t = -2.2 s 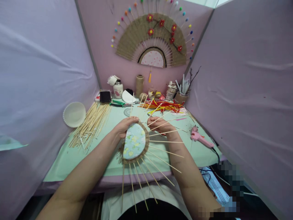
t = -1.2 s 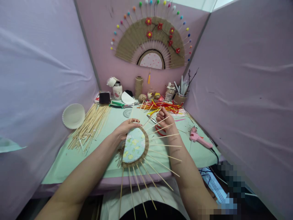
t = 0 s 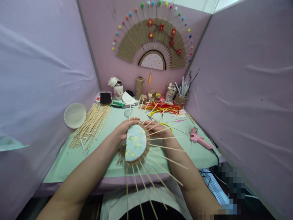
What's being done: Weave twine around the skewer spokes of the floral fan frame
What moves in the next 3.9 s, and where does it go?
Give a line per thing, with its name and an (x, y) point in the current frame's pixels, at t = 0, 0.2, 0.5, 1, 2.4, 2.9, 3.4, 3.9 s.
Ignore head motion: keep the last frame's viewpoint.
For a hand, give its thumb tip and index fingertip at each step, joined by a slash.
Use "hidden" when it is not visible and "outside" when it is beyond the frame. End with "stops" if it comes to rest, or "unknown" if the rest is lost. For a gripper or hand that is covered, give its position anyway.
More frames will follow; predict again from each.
floral fan frame with skewer spokes: (137, 143) (135, 148) (137, 147) (134, 134) (130, 130) (130, 128) (134, 126) (133, 123)
jute twine strand: (146, 126) (147, 128) (148, 130) (148, 125) (154, 113) (152, 115) (148, 121) hidden
left hand: (141, 122)/(140, 119) (141, 129)/(142, 126) (139, 138)/(143, 132) (134, 124)/(137, 121) (131, 120)/(132, 119) (129, 118)/(131, 115) (132, 116)/(132, 112) (129, 113)/(129, 110)
right hand: (142, 130)/(142, 127) (144, 137)/(142, 136) (144, 137)/(142, 137) (147, 128)/(148, 128) (172, 106)/(173, 112) (165, 107)/(168, 113) (142, 127)/(142, 128) unknown

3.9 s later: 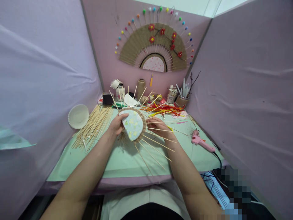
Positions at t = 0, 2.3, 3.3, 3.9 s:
floral fan frame with skewer spokes: (134, 125) (137, 126) (140, 122) (131, 117)
left hand: (130, 115)/(130, 111) (135, 116)/(133, 120) (134, 116)/(145, 120) (129, 118)/(135, 111)

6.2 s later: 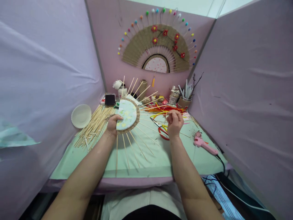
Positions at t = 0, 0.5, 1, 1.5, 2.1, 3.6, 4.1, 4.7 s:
floral fan frame with skewer spokes: (127, 115) (124, 113) (126, 114) (122, 112) (122, 111) (125, 113) (121, 110) (118, 109)
jute twine strand: (156, 112) (143, 118) (139, 123) (141, 119) (150, 114) (138, 126) (140, 123) (146, 115)
left hand: (122, 118)/(129, 107) (120, 115)/(122, 103) (123, 116)/(128, 105) (119, 114)/(125, 103) (119, 114)/(121, 103) (128, 114)/(134, 108) (123, 111)/(129, 106) (121, 110)/(125, 104)
right hand: (173, 112)/(170, 114) (149, 121)/(149, 125) (141, 131)/(143, 136) (146, 124)/(146, 130) (160, 115)/(160, 117) (140, 135)/(135, 135) (143, 129)/(143, 132) (158, 114)/(158, 118)

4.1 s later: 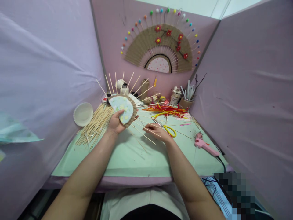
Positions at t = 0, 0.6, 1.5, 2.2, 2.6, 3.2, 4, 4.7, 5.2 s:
floral fan frame with skewer spokes: (123, 109) (120, 108) (123, 110) (127, 111) (123, 109) (117, 106) (119, 108) (132, 114) (131, 113)
jute twine strand: (141, 122) (148, 115) (139, 124) (140, 128) (140, 125) (147, 119) (144, 122) (141, 132) (141, 131)
left hand: (125, 110)/(131, 105) (123, 109)/(127, 103) (124, 109)/(127, 105) (134, 113)/(137, 111) (131, 111)/(132, 106) (127, 110)/(123, 102) (126, 109)/(127, 104) (139, 115)/(139, 113) (137, 114)/(136, 110)
right hand: (145, 129)/(144, 132) (160, 114)/(159, 118) (140, 133)/(142, 135) (140, 137)/(140, 139) (143, 133)/(143, 135) (160, 116)/(163, 114) (151, 122)/(152, 122) (139, 139)/(137, 138) (140, 136)/(139, 137)

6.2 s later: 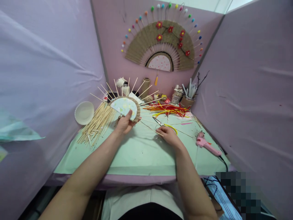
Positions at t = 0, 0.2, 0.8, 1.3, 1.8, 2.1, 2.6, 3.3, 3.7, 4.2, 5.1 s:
floral fan frame with skewer spokes: (125, 109) (125, 109) (129, 111) (127, 110) (131, 113) (132, 114) (131, 113) (127, 111) (126, 111) (126, 110) (135, 115)
jute twine strand: (150, 128) (152, 128) (144, 134) (147, 124) (150, 123) (152, 122) (151, 123) (153, 125) (153, 125) (158, 122) (156, 115)
left hand: (132, 109)/(130, 105) (133, 109)/(130, 105) (136, 111)/(135, 107) (136, 112)/(134, 107) (142, 118)/(143, 116) (142, 118)/(144, 116) (141, 117)/(142, 116) (137, 114)/(137, 111) (138, 114)/(137, 112) (138, 114)/(136, 112) (144, 120)/(145, 117)
right hand: (156, 130)/(158, 135) (160, 129)/(163, 135) (142, 146)/(143, 150) (144, 124)/(143, 127) unknown

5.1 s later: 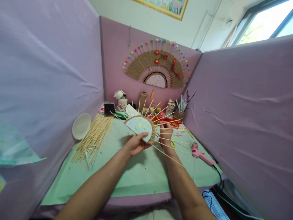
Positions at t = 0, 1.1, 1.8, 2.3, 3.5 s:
floral fan frame with skewer spokes: (140, 128) (131, 124) (144, 131) (141, 129) (135, 125)
left hand: (148, 133)/(149, 130) (140, 128)/(140, 125) (150, 138)/(152, 133) (149, 137)/(153, 131) (141, 131)/(143, 125)
right hand: (160, 121)/(160, 124) (174, 122)/(173, 129) (161, 125)/(163, 124) unknown

